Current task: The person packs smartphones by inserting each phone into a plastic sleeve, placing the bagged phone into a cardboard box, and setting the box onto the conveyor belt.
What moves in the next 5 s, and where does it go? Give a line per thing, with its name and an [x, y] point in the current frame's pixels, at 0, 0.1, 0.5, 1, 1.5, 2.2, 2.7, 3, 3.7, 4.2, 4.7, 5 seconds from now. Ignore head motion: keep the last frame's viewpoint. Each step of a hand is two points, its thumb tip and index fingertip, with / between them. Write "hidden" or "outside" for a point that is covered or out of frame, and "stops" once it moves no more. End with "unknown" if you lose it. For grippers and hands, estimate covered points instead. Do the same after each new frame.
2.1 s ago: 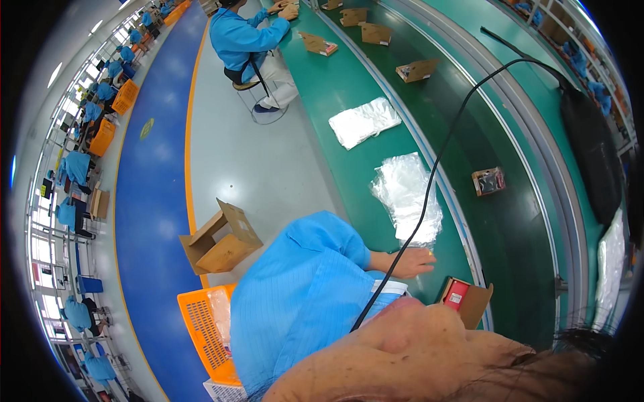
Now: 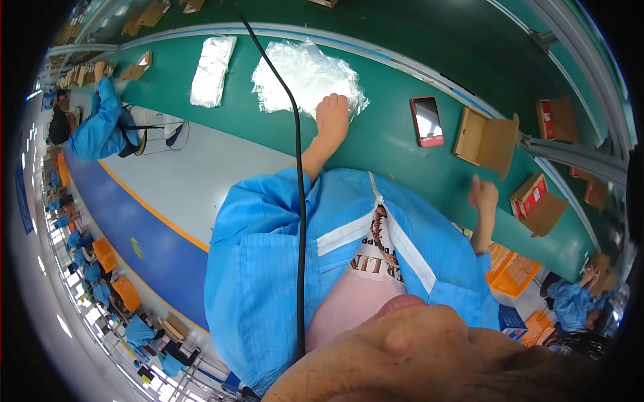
red smartphone: [427, 122] [427, 122] [426, 123] [430, 133] [423, 141] [394, 124] [405, 132] [413, 123] [443, 95] [424, 112] [411, 86] outside
open cardboard box: [486, 142] [486, 142] [486, 142] [486, 142] [486, 142] [486, 142] [486, 142] [486, 142] [479, 136] [434, 116] [430, 83] outside
clear plastic sleeve: hidden hidden [366, 91] [376, 100] [375, 106] [375, 95] [400, 128] [412, 132] [441, 96] [424, 112] [411, 86] outside
left hand: [345, 109]/[344, 104] [345, 108]/[346, 103] [375, 106]/[371, 101] [381, 113]/[375, 107] [373, 116]/[371, 113] [375, 113]/[377, 108] [417, 165]/[421, 157] [393, 116]/[398, 123] [425, 99]/[428, 86] [414, 121]/[412, 96] [409, 118]/[410, 94] [399, 122]/[399, 103]
right hand: [475, 169]/[472, 180] [462, 177]/[463, 193] [424, 114]/[443, 96] [426, 115]/[442, 104] [426, 124]/[439, 120] [397, 141]/[405, 142] [422, 137]/[413, 131] [409, 143]/[409, 125] [486, 153]/[486, 154] [435, 135]/[432, 136] [457, 93]/[454, 91] [476, 73]/[483, 74]

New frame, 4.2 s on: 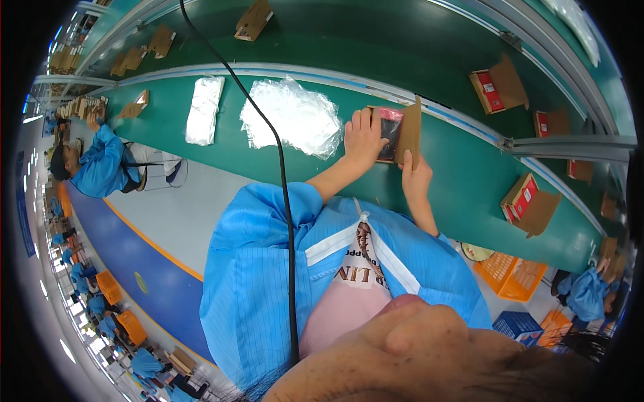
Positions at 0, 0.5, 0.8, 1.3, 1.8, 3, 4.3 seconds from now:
red smartphone: [386, 132] [369, 110] [338, 25] stops
red smartphone: [488, 90] [488, 90] [488, 90] [466, 79] [466, 101] [407, 153] [402, 142]
open cardboard box: [397, 134] [385, 103] [340, 20] stops
open cardboard box: [498, 86] [498, 86] [498, 86] [478, 76] [480, 97] [478, 156] [478, 154]
clear plastic sleeve: [385, 132] [369, 110] [338, 25] stops
left hand: [386, 142]/[380, 118] [380, 140]/[376, 117] [373, 145]/[370, 127] [372, 146]/[370, 128] [372, 148]/[370, 129] [325, 145]/[324, 140] [342, 149]/[335, 140]
right hand: [408, 151]/[406, 152] [423, 105]/[421, 104] [442, 81]/[449, 81] [481, 88]/[486, 95] [484, 113]/[490, 110] [446, 170]/[452, 171] [412, 129]/[416, 124]

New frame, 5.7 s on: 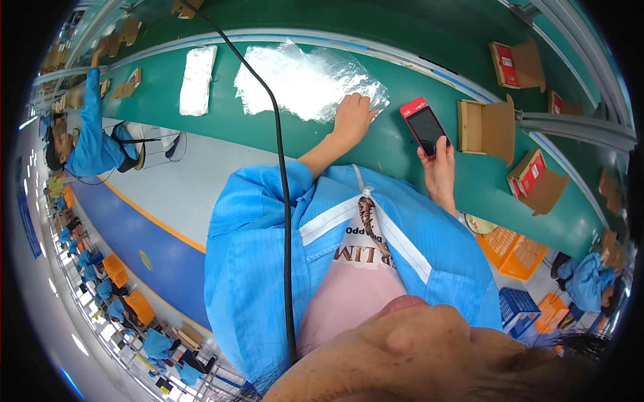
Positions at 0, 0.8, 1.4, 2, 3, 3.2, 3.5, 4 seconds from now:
red smartphone: [425, 128] [395, 108] [387, 99] [409, 104] [445, 104] [442, 104] [441, 37] [335, 2]
red smartphone: [505, 65] [505, 65] [505, 65] [505, 65] [505, 65] [505, 65] [505, 65] [460, 38]
open cardboard box: [487, 128] [487, 128] [487, 128] [487, 128] [439, 110] [440, 108] [436, 41] [334, 4]
open cardboard box: [517, 64] [517, 64] [517, 64] [517, 64] [517, 64] [517, 64] [517, 64] [472, 35]
clear plastic sleeve: [366, 94] [364, 94] [383, 85] [417, 107] [450, 103] [446, 103] [445, 36] [335, 2]
left hand: [374, 113]/[371, 105] [365, 98]/[363, 98] [388, 116]/[391, 111] [390, 101]/[395, 100] [413, 115]/[413, 85] [408, 119]/[419, 98] [379, 103]/[378, 88] [380, 113]/[374, 104]
right hand: [446, 137]/[437, 135] [403, 124]/[407, 118] [411, 115]/[396, 120] [399, 138]/[400, 118] [436, 131]/[436, 131] [435, 131]/[435, 128] [430, 69]/[431, 67] [476, 48]/[487, 53]

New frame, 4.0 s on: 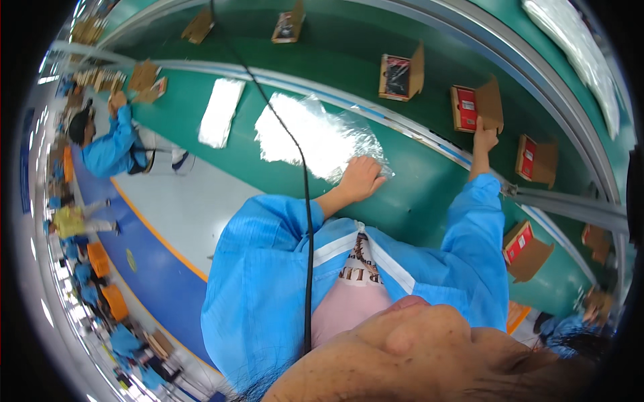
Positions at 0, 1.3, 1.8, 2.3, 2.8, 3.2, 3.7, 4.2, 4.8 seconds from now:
red smartphone: [466, 109] [417, 211] [412, 187] [399, 189] [390, 190] [403, 188] [397, 167] [381, 152] [437, 197]
open cardboard box: [477, 107] [476, 210] [476, 210] [476, 210] [476, 210] [476, 210] [476, 210] [478, 208] [438, 196]
clear plastic sleeve: hidden [372, 165] [367, 164] [366, 161] [369, 161] [398, 172] [397, 169] [374, 153] [429, 190]
left hand: [383, 179]/[378, 170] [372, 174]/[370, 172] [368, 168]/[367, 167] [369, 166]/[368, 163] [374, 173]/[380, 170] [397, 209]/[401, 206] [379, 139]/[384, 139] [355, 130]/[360, 127] [417, 183]/[412, 174]
right hand: [480, 116]/[490, 121] [413, 191]/[432, 172] [431, 178]/[427, 177] [409, 187]/[411, 183] [397, 184]/[391, 190] [409, 177]/[400, 175] [406, 214]/[408, 206] [476, 225]/[491, 227] [431, 209]/[431, 207]

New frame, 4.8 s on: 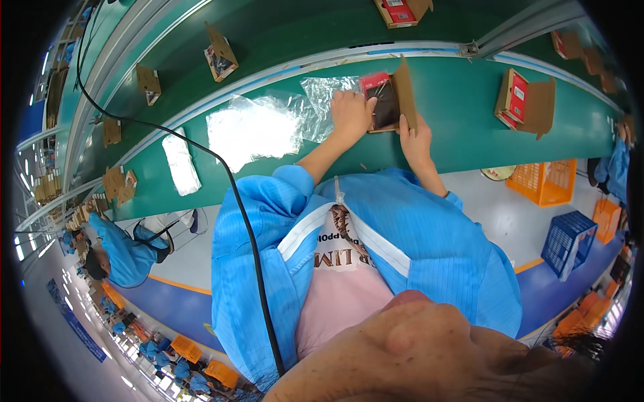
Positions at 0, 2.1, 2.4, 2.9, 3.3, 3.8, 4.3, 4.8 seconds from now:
red smartphone: [380, 99] outside outside [247, 47] stops
red smartphone: [397, 11] [362, 16] [366, 24] [385, 69] [399, 111] [395, 108] [381, 131] [375, 133]
open cardboard box: [392, 99] [277, 5] outside [247, 48] stops
open cardboard box: [404, 11] [367, 10] [365, 14] [393, 85] [455, 74] [461, 77] stops
clear plastic sleeve: [377, 99] outside outside [246, 46] stops
clear plastic sleeve: [328, 93] [328, 93] [328, 93] [325, 88] [323, 93] [326, 92] [338, 103] [337, 104]
left hand: [373, 102]/[363, 97] [292, 35]/[279, 16] [297, 38]/[289, 24] [347, 100]/[345, 96] [340, 113]/[341, 108] [339, 112]/[341, 106] [354, 121]/[355, 117] [361, 134]/[364, 126]
right hand: [403, 118]/[403, 116] [383, 21]/[390, 19] [389, 24]/[389, 24] [430, 99]/[416, 78] [463, 98]/[468, 91] [391, 128]/[401, 97] [394, 130]/[382, 122] [394, 121]/[371, 126]

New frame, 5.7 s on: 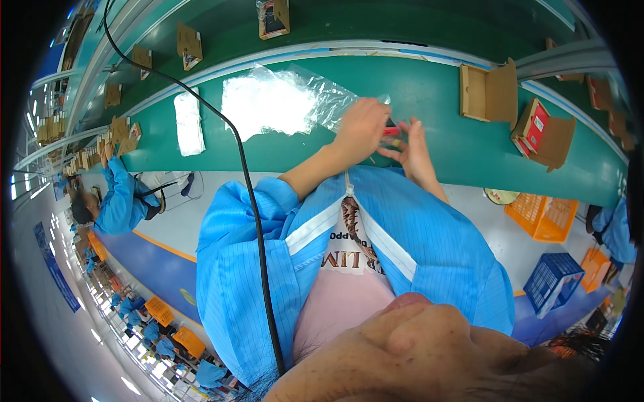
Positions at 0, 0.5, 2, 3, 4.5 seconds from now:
red smartphone: [389, 129] [386, 107] [387, 86] outside outside
open cardboard box: [489, 92] [489, 92] [396, 80] outside outside
open cardboard box: [567, 74] [567, 74] [567, 74] [567, 74] [405, 78]
clear plastic sleeve: [377, 113] [387, 116] [384, 84] outside outside
left hand: [388, 126]/[390, 120] [377, 100]/[382, 104] [382, 92]/[386, 71] [355, 103]/[353, 95] [360, 100]/[358, 94]
right hand: [416, 119]/[403, 118] [392, 130]/[405, 102] [410, 100]/[411, 91] [486, 27]/[495, 26] [439, 106]/[439, 85]

